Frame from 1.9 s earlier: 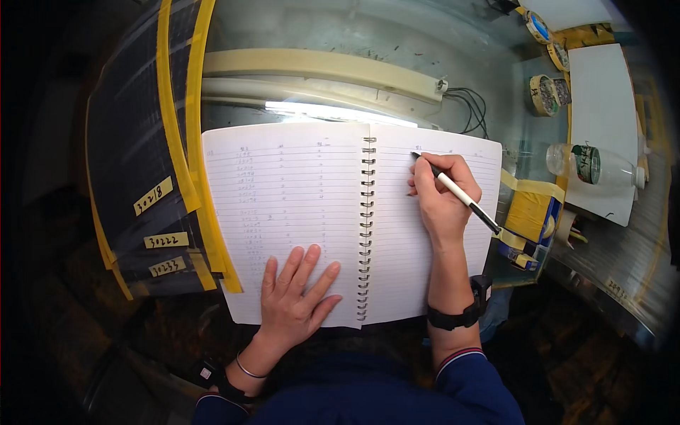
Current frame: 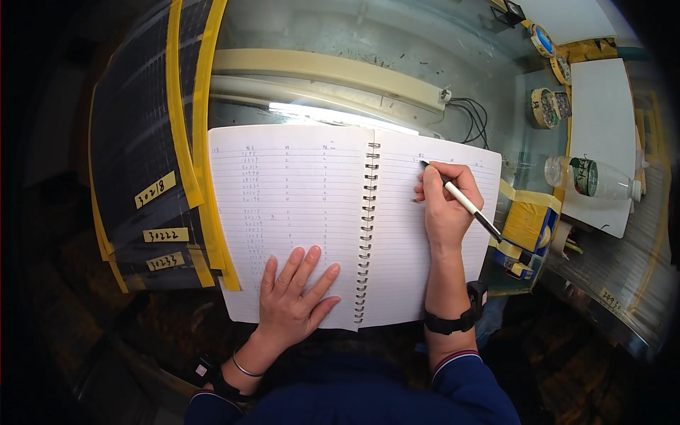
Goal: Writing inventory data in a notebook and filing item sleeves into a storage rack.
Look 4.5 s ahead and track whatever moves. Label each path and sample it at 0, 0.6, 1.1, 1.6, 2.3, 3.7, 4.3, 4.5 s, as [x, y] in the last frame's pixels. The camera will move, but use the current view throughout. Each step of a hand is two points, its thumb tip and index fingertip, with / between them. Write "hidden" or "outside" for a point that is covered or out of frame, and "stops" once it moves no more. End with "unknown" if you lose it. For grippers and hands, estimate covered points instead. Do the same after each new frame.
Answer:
white and black pen: [462, 199] [463, 200] [464, 200] [491, 208] [489, 207] [506, 201] [502, 207] [494, 220]
stack of yellow-edged film sleeves: [154, 149] [154, 149] [154, 149] [154, 149] [154, 149] [154, 149] [152, 166] [154, 163]
right hand: [429, 168]/[431, 167] [430, 168]/[433, 167] [433, 168]/[436, 167] [464, 174]/[465, 176] [460, 173]/[462, 172] [484, 168]/[482, 168] [483, 174]/[482, 170] [471, 186]/[472, 180]

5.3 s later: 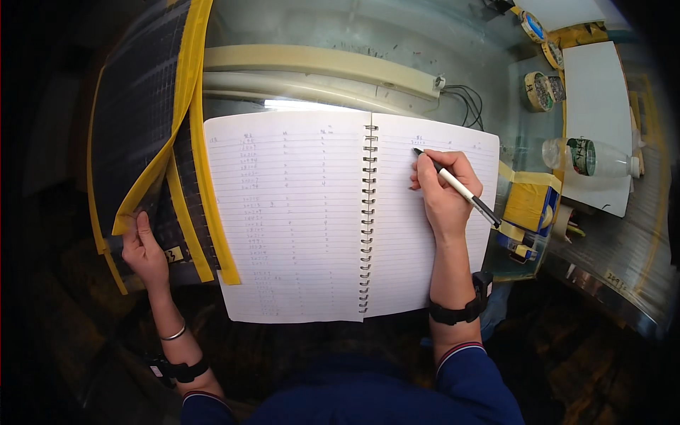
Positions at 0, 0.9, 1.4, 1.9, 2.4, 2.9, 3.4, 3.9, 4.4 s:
white and black pen: [459, 187] [457, 188] [474, 181] [467, 186] [466, 189] [466, 189] [467, 187] [489, 196] [484, 191]
stack of yellow-edged film sleeves: [155, 143] [154, 144] [156, 165] [154, 161] [152, 146] [153, 144] [152, 144] [151, 140] [147, 139]
left hand: [142, 216]/[140, 208] [137, 215]/[140, 210] [138, 209]/[143, 202] [133, 207]/[140, 217] [128, 214]/[135, 216] [128, 216]/[133, 212] [128, 215]/[133, 213] [129, 217]/[135, 216] [135, 219]/[136, 210]
right hand: [421, 158]/[424, 155] [419, 158]/[422, 156] [440, 153]/[440, 152] [432, 155]/[433, 156] [429, 157]/[431, 157] [430, 158]/[432, 158] [433, 157]/[435, 156] [460, 164]/[461, 164] [454, 160]/[455, 159]

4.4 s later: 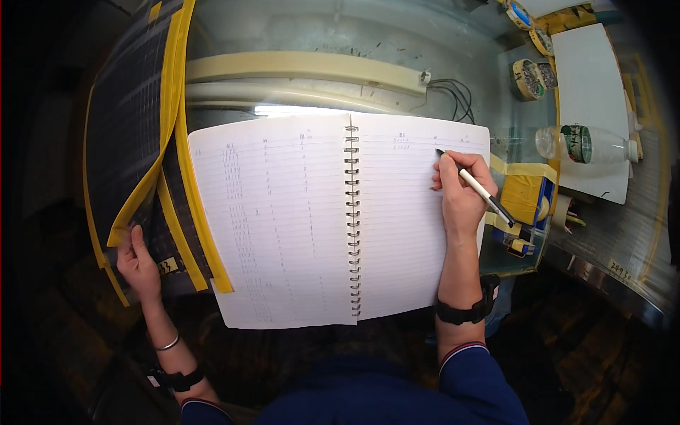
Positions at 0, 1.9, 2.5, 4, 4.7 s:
white and black pen: [477, 186] [495, 181] [499, 187] [449, 186] [463, 184]
stack of yellow-edged film sleeves: [142, 152] [133, 185] [138, 189] [150, 158] [156, 180]
left hand: [134, 230]/[135, 221] [200, 281]/[183, 256] [119, 273]/[130, 257] [128, 275]/[132, 260] [135, 264]/[143, 261]
right hand: [444, 156]/[445, 155] [469, 154]/[467, 152] [472, 159]/[470, 155] [409, 159]/[411, 156] [425, 157]/[426, 158]

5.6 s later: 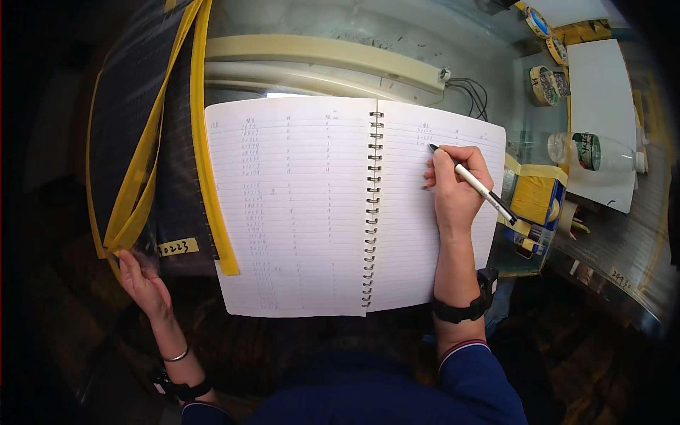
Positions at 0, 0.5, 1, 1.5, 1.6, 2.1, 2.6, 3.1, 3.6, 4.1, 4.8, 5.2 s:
white and black pen: [474, 182] [477, 179] [478, 180] [511, 188] [513, 188] [517, 192] [513, 397] outside outside outside outside outside
spiral notebook: [365, 205] [365, 205] [365, 205] [365, 205] [365, 205] [365, 205] [365, 205] [365, 205] [365, 205] [365, 205] [363, 207] [378, 230]
stack of yellow-edged film sleeves: [154, 138] [154, 136] [154, 134] [152, 129] [153, 127] [146, 130] [140, 138] [128, 140] [129, 133] [133, 132] [140, 137] [140, 137]
left hand: [122, 257]/[127, 239] [124, 257]/[126, 240] [124, 257]/[128, 241] [124, 256]/[129, 241] [123, 255]/[129, 240] [121, 259]/[127, 243] [99, 241]/[112, 226] [190, 257]/[201, 241] [154, 232]/[150, 222] [189, 237]/[182, 227] [241, 266]/[246, 258] [263, 293]/[268, 285]
right hand: [438, 150]/[440, 150] [442, 150]/[445, 152] [441, 154]/[444, 154] [462, 157]/[466, 156] [462, 156]/[465, 156] [470, 159]/[473, 156] [490, 214]/[485, 195] [470, 217]/[457, 207] [476, 189]/[473, 163] [438, 189]/[433, 163] [464, 256]/[488, 245] [449, 276]/[446, 258]

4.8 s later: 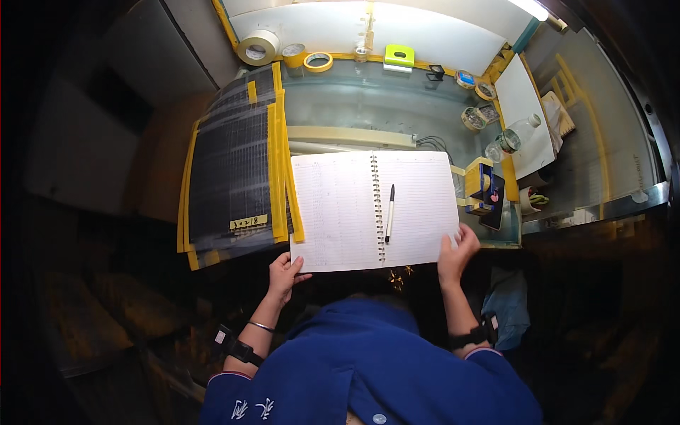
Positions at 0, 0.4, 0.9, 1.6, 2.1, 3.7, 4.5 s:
spiral notebook: [376, 209] [388, 228] [386, 256] [402, 253] [403, 234] hidden hidden
stack of yellow-edged film sleeves: [239, 170] [239, 170] [239, 170] [239, 170] [239, 170] [250, 170] [261, 178]
left hand: [301, 256]/[303, 255] [314, 276]/[317, 275] [312, 297]/[315, 292] [367, 337]/[379, 310] [267, 256]/[268, 247] [206, 223]/[206, 226] [251, 242]/[254, 237]
right hand: [447, 236]/[461, 225] [445, 260]/[443, 254] [443, 295]/[443, 287] [375, 306]/[385, 288] [401, 268]/[413, 257] [323, 175]/[334, 172] [324, 235]/[309, 246]

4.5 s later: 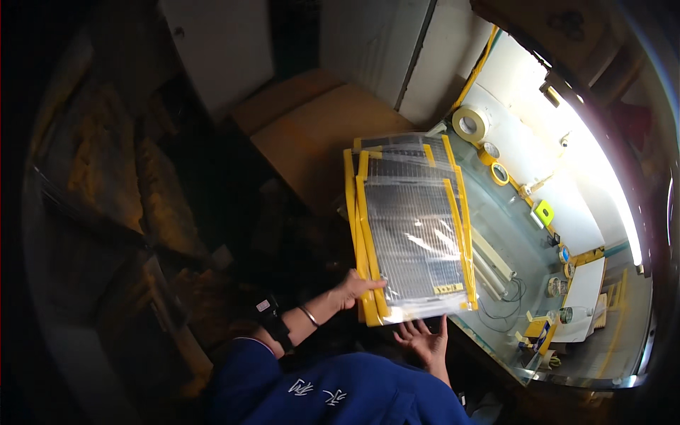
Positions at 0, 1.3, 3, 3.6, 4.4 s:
stack of yellow-edged film sleeves: [411, 232] [222, 274] outside hidden hidden
left hand: [385, 284]/[383, 278] [252, 379]/[253, 356] outside [288, 257]/[289, 250] [393, 304]/[397, 302]
right hand: [445, 316]/[415, 312] [313, 267]/[301, 279] [326, 278]/[319, 275] [344, 257]/[342, 253] [433, 377]/[436, 376]

